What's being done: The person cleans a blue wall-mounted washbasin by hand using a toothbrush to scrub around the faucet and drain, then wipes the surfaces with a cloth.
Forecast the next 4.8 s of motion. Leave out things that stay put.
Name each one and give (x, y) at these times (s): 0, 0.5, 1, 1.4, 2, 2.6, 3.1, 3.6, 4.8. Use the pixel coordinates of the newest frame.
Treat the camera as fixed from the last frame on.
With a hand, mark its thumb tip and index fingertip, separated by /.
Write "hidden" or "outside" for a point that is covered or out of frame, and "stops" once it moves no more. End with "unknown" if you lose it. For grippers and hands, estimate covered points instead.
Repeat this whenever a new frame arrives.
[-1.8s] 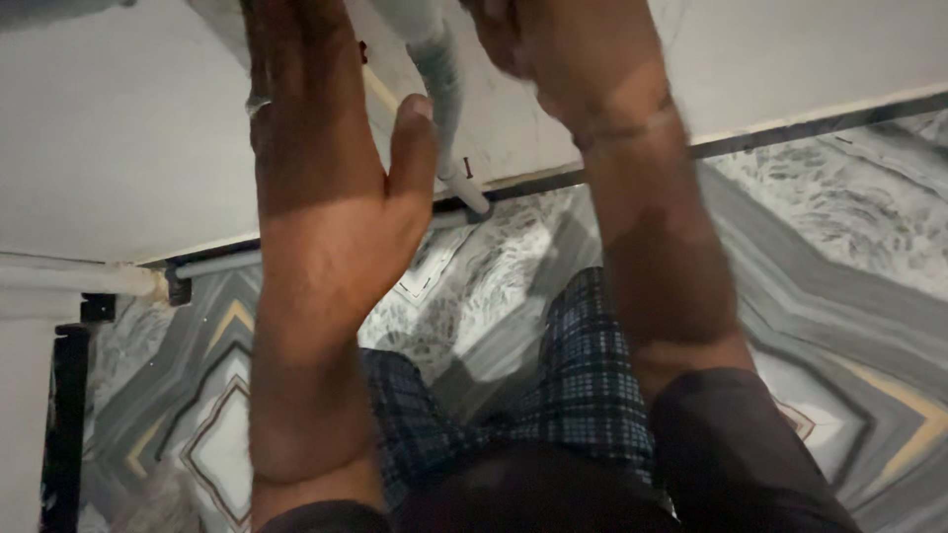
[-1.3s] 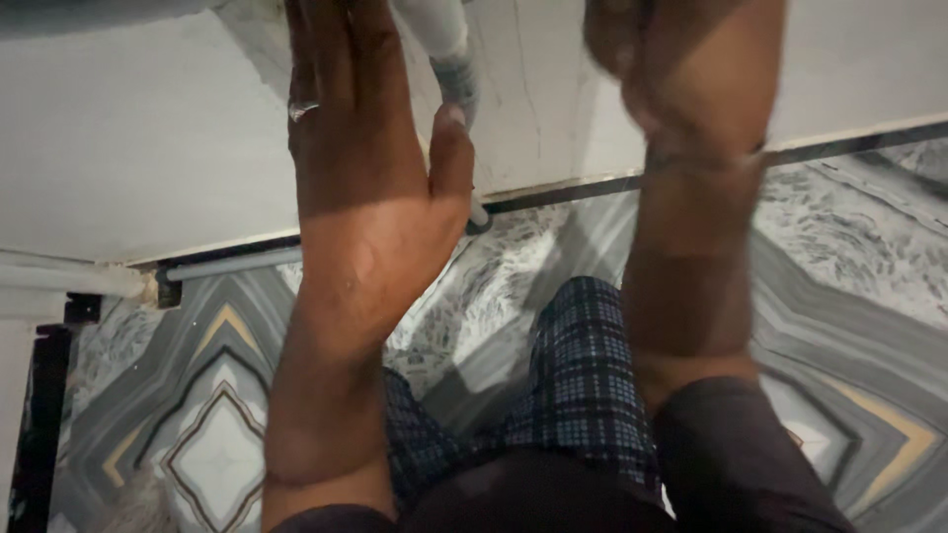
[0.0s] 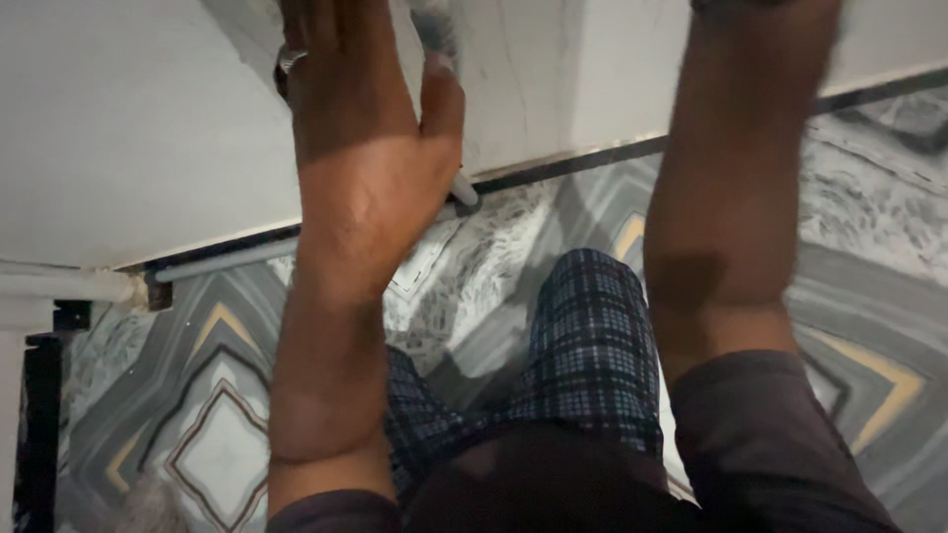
green and white toothbrush: hidden hidden hidden (710, 59) (701, 80) (760, 2) outside outside hidden
left hand: (436, 76)/outside (426, 90)/outside (405, 105)/outside (394, 100)/outside (407, 107)/outside (411, 97)/outside (109, 279)/outside outside unknown

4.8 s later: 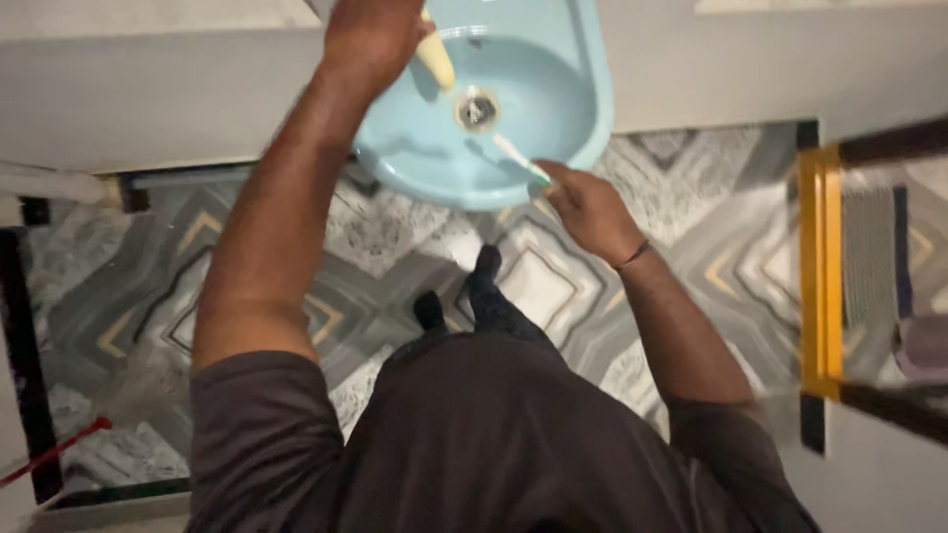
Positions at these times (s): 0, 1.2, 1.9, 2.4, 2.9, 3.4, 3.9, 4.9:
green and white toothbrush: (532, 167) (471, 131) (460, 127) (468, 145) (476, 144) (502, 169) (548, 175) (506, 150)
right hand: (548, 191)/(537, 161) (491, 137)/(469, 126) (466, 135)/(459, 129) (427, 128)/(423, 138) (424, 130)/(420, 142) (473, 150)/(469, 156) (513, 129)/(506, 125) (467, 121)/(455, 125)

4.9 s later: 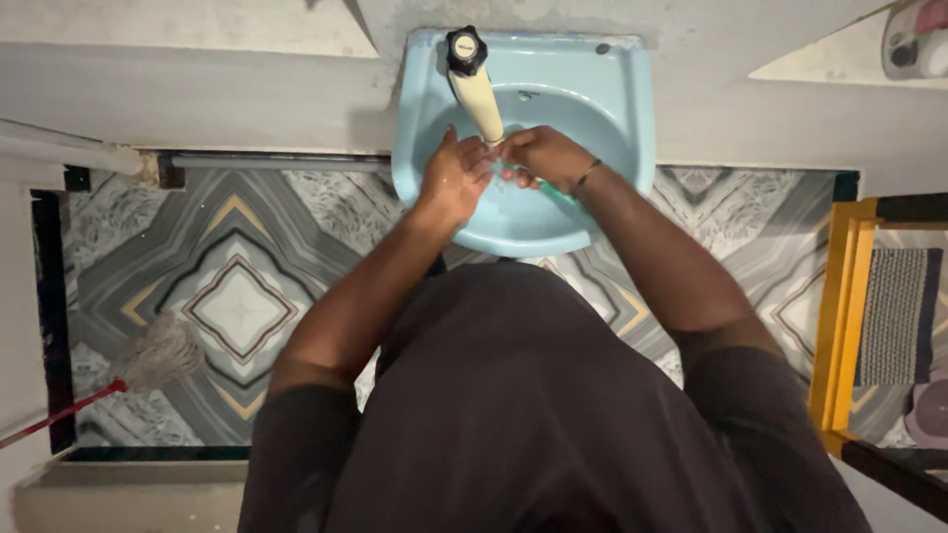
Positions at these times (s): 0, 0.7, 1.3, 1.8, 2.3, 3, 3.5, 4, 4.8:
green and white toothbrush: (545, 185) (562, 183) (545, 197) (595, 139) (627, 37) hidden hidden hidden hidden
off-white cloth: hidden hidden hidden hidden hidden hidden hidden outside (508, 172)
black tap knob with cream cap: (465, 49) (465, 49) (476, 41) (490, 36) (504, 32) hidden hidden hidden (473, 54)
left hand: (449, 130)/(479, 140) (464, 148)/(462, 137) (506, 47)/(461, 53) (525, 53)/(502, 38) (521, 65)/(500, 28) (540, 60)/(541, 24) (511, 23)/(502, 6) (486, 40)/(481, 23) (504, 62)/(460, 73)
right hand: (512, 154)/(498, 156) (532, 130)/(523, 127) (510, 163)/(498, 159) (588, 148)/(595, 124) (642, 76)/(658, 56) unknown

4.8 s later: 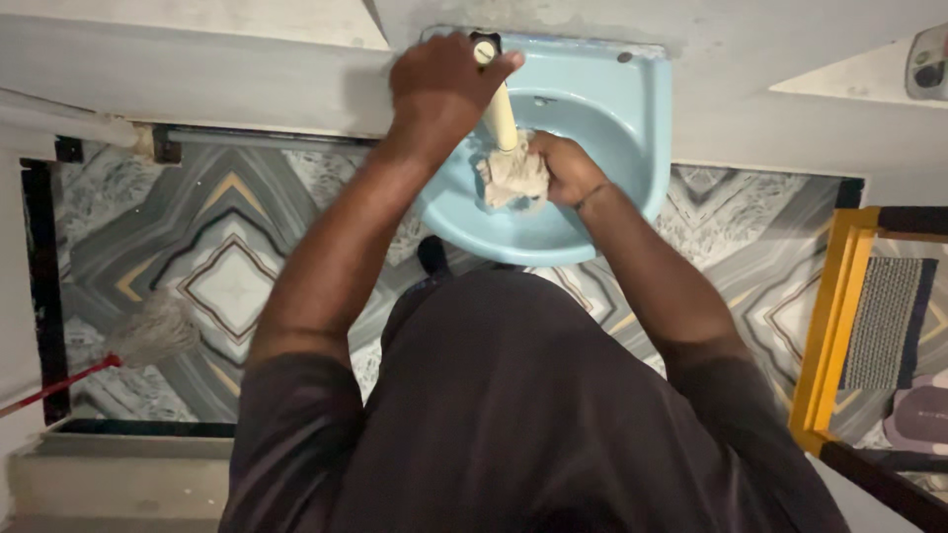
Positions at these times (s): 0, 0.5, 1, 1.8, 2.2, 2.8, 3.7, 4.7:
off-white cloth: (512, 175) (500, 170) (499, 178) (505, 176) (514, 177) (516, 169) (517, 164) (531, 169)
left hand: (514, 64)/(468, 71) (484, 162)/(458, 135) (471, 142)/(479, 131) (482, 137)/(496, 131) (488, 129)/(506, 134) (484, 157)/(497, 149) (499, 137)/(511, 133) (526, 176)/(520, 161)
right hand: (525, 146)/(503, 145) (498, 146)/(486, 129) (502, 152)/(489, 118) (507, 160)/(497, 135) (521, 133)/(513, 138) (512, 134)/(504, 140) (521, 169)/(522, 131) (544, 169)/(539, 144)

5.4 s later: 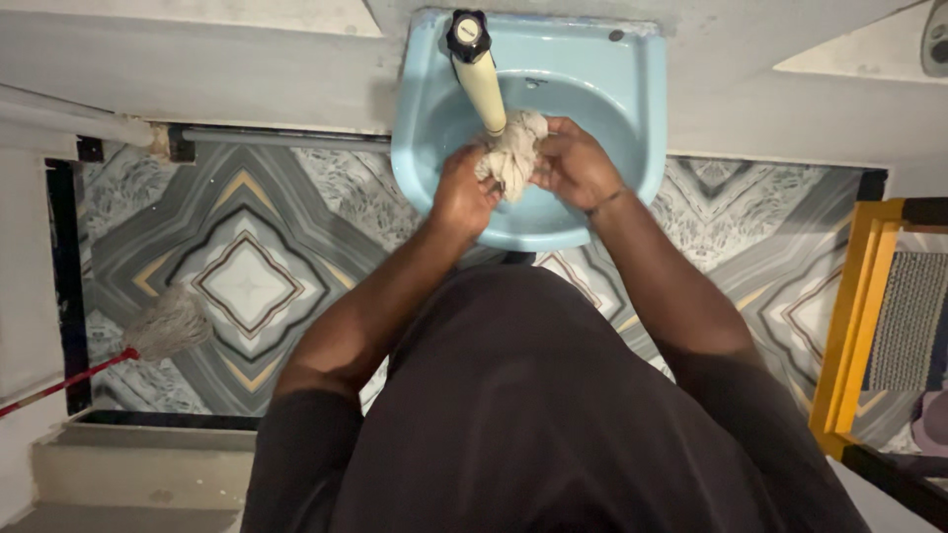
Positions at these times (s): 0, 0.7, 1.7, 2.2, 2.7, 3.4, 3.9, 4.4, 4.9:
off-white cloth: (512, 152) (620, 98) (634, 28) (629, 11) outside (564, 33) (567, 53) (583, 48) (590, 49)
black tap knob with cream cap: (468, 33) (468, 33) (468, 33) (468, 33) (472, 23) (477, 11) (480, 33) stops
left hand: (480, 147)/(485, 141) (558, 71)/(544, 71) unknown
right hand: (536, 141)/(532, 130) (684, 80)/(713, 46) (743, 1)/outside unknown

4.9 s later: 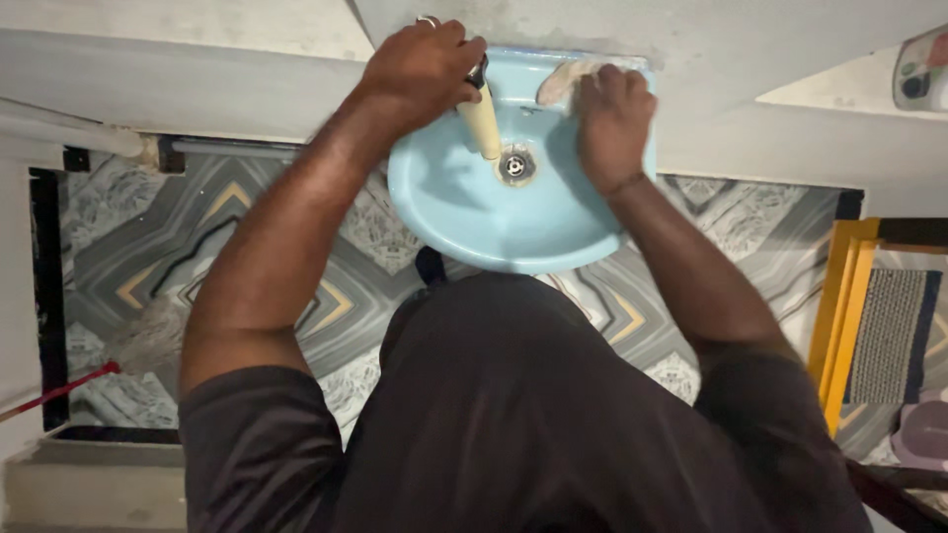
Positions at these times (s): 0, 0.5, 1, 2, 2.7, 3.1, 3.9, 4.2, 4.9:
off-white cloth: (575, 81) (590, 87) (589, 75) (601, 81) (637, 117) (638, 170) (612, 98) (536, 73) (582, 81)
left hand: (474, 103)/(469, 62) (482, 100)/(476, 61) (498, 79)/(462, 70) (493, 89)/(464, 68) (496, 92)/(465, 72) (497, 89)/(468, 72) (497, 86)/(467, 67) (497, 83)/(468, 65) (491, 81)/(466, 67)
right hand: (574, 105)/(570, 84) (579, 109)/(576, 86) (573, 106)/(570, 89) (611, 106)/(606, 81) (634, 140)/(644, 110) (633, 188)/(630, 176) (619, 117)/(621, 80) (530, 110)/(521, 75) (575, 113)/(570, 84)

